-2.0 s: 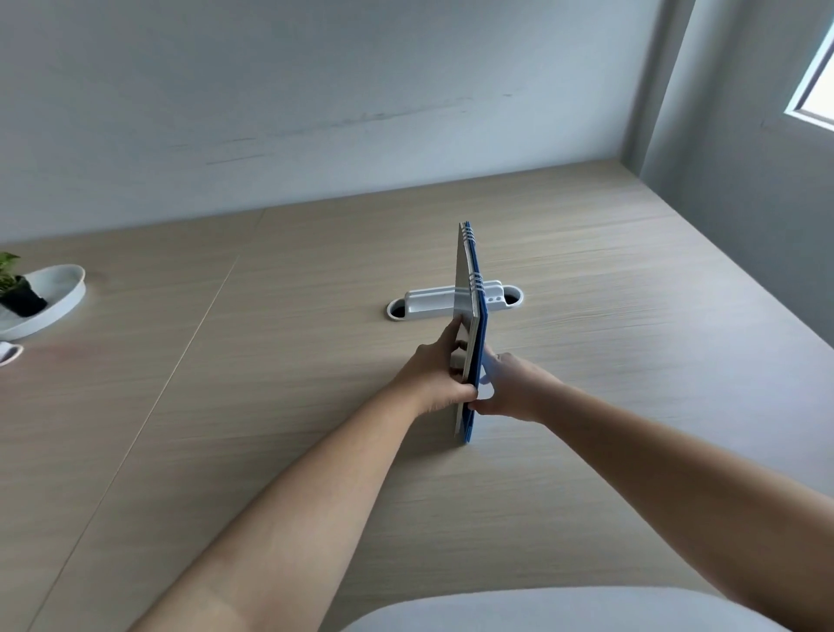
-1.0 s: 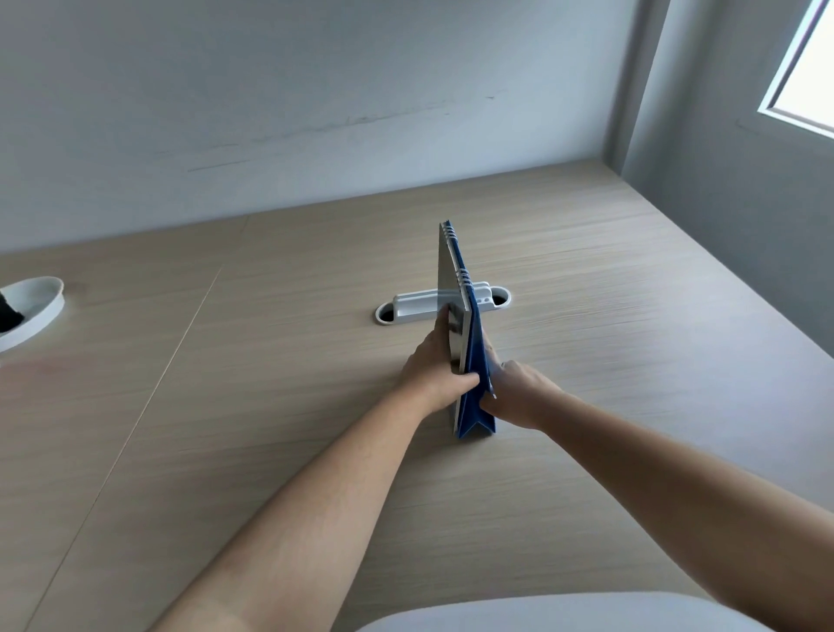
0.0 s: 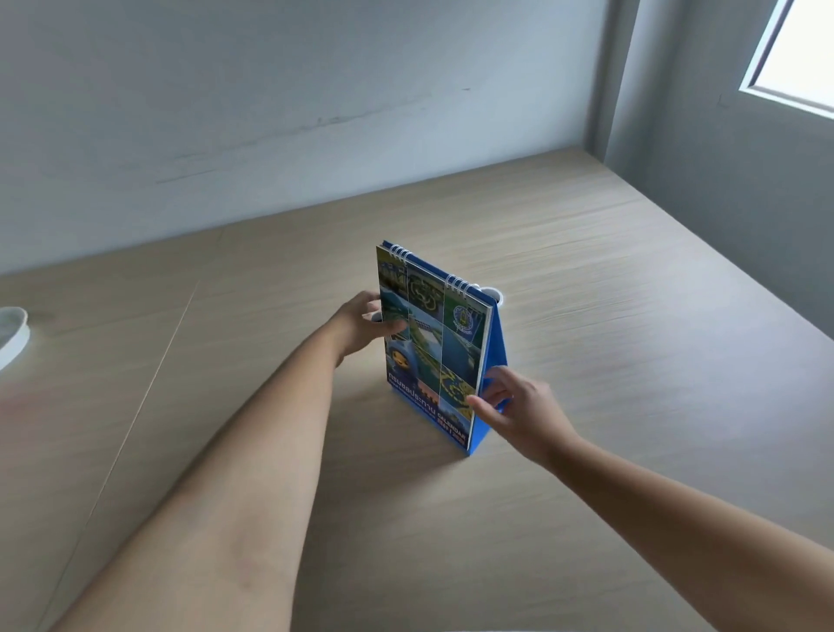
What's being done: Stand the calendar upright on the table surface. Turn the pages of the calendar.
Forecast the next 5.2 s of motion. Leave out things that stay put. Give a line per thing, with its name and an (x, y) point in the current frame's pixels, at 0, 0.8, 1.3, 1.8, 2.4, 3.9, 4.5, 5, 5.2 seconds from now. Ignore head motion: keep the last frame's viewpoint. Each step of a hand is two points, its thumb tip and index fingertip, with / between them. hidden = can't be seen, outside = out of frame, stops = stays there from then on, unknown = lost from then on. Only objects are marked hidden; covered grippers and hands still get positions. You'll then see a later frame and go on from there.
blue spiral-bound desk calendar: (437, 348) (441, 347) (442, 355) (448, 384) (431, 328) (448, 347) (454, 369) (452, 336) (456, 341)
left hand: (405, 325)/(387, 301) (403, 355)/(388, 336) (403, 357)/(388, 338) (383, 373)/(387, 334) (378, 353)/(388, 343) (398, 343)/(391, 331) (363, 367)/(384, 341) (403, 335)/(406, 320) (403, 339)/(408, 321)
right hand: (468, 401)/(477, 388) (496, 363)/(506, 346) (496, 359)/(522, 380) (513, 378)/(524, 398) (492, 137)/(469, 213) (495, 342)/(519, 312) (512, 328)/(519, 349) (535, 160)/(506, 171) (496, 162)/(508, 174)

